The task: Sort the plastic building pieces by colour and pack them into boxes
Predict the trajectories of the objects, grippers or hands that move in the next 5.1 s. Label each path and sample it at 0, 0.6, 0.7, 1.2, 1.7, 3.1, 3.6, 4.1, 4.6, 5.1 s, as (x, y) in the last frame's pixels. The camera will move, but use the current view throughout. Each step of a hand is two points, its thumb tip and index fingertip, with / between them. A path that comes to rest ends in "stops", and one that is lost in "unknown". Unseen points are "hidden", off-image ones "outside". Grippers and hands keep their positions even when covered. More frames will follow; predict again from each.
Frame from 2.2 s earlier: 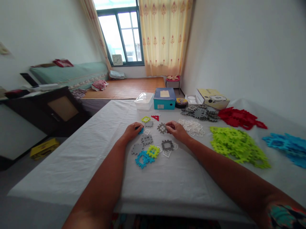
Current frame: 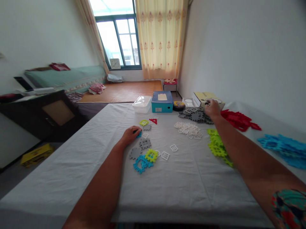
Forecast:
red triangle piece: (154, 121) (155, 125) (156, 127) (199, 112) hidden hidden hidden hidden hidden hidden
lime green square frame piece: (144, 123) (144, 123) (144, 123) (144, 123) (144, 123) (150, 126) (212, 121) hidden hidden hidden
small white insert: hidden hidden (155, 129) (155, 129) (155, 129) (155, 129) (155, 129) (155, 129) (155, 129) (172, 131)
left hand: (141, 131)/(142, 132) (141, 131)/(142, 132) (141, 131)/(142, 132) (142, 130)/(142, 131) (141, 130)/(142, 131) (135, 127)/(137, 127) stops
right hand: (195, 105)/(195, 103) (157, 128)/(155, 126) (159, 130)/(156, 127) (201, 116)/(198, 111) (219, 107)/(216, 104) (152, 123)/(153, 123) (210, 116)/(211, 117) (186, 128)/(184, 128) (156, 131)/(155, 128) (176, 135)/(173, 133)

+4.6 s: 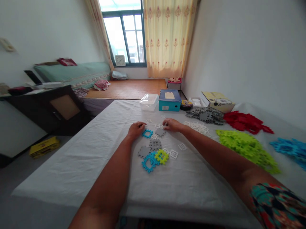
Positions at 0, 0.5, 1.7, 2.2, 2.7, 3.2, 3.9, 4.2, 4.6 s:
white square lattice insert: (182, 146) (182, 146) (169, 145) (186, 127) hidden hidden hidden hidden hidden
white square window insert: (174, 154) (174, 154) (174, 154) (174, 154) (173, 153) (186, 124) hidden hidden hidden
small white lattice insert: (154, 136) (154, 136) (154, 136) (154, 136) (154, 136) (154, 136) (167, 140) stops
small white insert: (164, 127) (182, 130) hidden hidden hidden hidden hidden hidden hidden
right hand: (164, 129)/(162, 126) (184, 134)/(181, 132) (170, 155)/(165, 150) (182, 127)/(181, 127) (177, 161)/(171, 152) (183, 125)/(182, 125) (166, 144)/(163, 142) (168, 144)/(165, 143) (168, 145)/(163, 141)

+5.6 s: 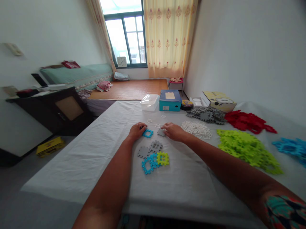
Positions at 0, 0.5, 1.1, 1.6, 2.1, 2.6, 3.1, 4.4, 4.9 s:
solid grey square tile: (162, 132) (162, 132) (162, 132) (162, 132) (162, 132) (162, 132) (162, 132) (180, 115) hidden
small white square insert: (158, 125) (158, 124) (182, 116) hidden hidden hidden hidden hidden hidden
tiny white frame insert: (150, 122) (150, 122) (150, 122) (150, 122) (150, 122) (149, 121) (158, 120) hidden hidden
right hand: (164, 131)/(161, 128) (157, 128)/(157, 124) (180, 118)/(179, 117) (163, 119)/(161, 118) (181, 120)/(179, 121) (154, 124)/(149, 121) (161, 121)/(159, 121) (177, 118)/(176, 115) (149, 137)/(149, 130)

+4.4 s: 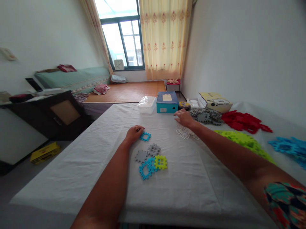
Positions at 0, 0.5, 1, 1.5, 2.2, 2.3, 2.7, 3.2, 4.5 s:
blue square frame piece: (145, 137) (146, 135) (231, 121) hidden hidden hidden hidden hidden hidden
large blue polygon frame piece: (146, 170) (146, 170) (146, 170) (146, 170) (153, 155) (157, 147) (218, 131) outside hidden
blue square frame piece: (153, 165) (153, 165) (153, 165) (153, 165) (153, 165) (153, 165) (153, 165) (153, 165) (194, 138)
right hand: (175, 120)/(174, 117) (147, 140)/(147, 133) (235, 128)/(234, 123) unknown

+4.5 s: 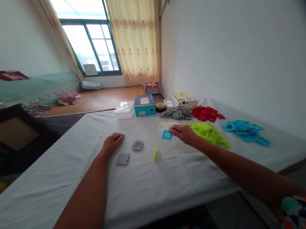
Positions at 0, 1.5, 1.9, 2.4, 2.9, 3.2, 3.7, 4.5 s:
lime green square window piece: (155, 153) (169, 143) hidden hidden hidden hidden hidden hidden
grey perforated square piece: (138, 146) (138, 146) (138, 146) (134, 145) (161, 116) (157, 117) hidden hidden
right hand: (171, 131)/(170, 132) (172, 144)/(170, 143) (184, 129)/(181, 126) (138, 152)/(135, 144) (162, 119)/(161, 114) (157, 119)/(154, 115) (139, 150)/(134, 146) (135, 144)/(132, 140)

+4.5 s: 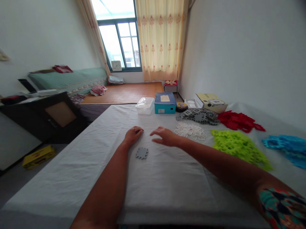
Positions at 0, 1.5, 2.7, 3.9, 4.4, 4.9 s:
clear plastic box: (145, 107) (145, 107) (147, 105) (157, 132) (198, 158) (198, 158)
clear plastic lid: (145, 102) (145, 102) (145, 101) (127, 116) (136, 140) (143, 143)
left hand: (142, 131)/(143, 132) (142, 130)/(143, 132) (142, 109)/(144, 107) (115, 122)/(115, 121) (126, 150)/(120, 144) (158, 139)/(157, 133)
right hand: (154, 139)/(152, 135) (174, 152)/(169, 147) (177, 148)/(172, 148) (161, 148)/(159, 148) (203, 176)/(197, 166) (225, 149)/(221, 129)

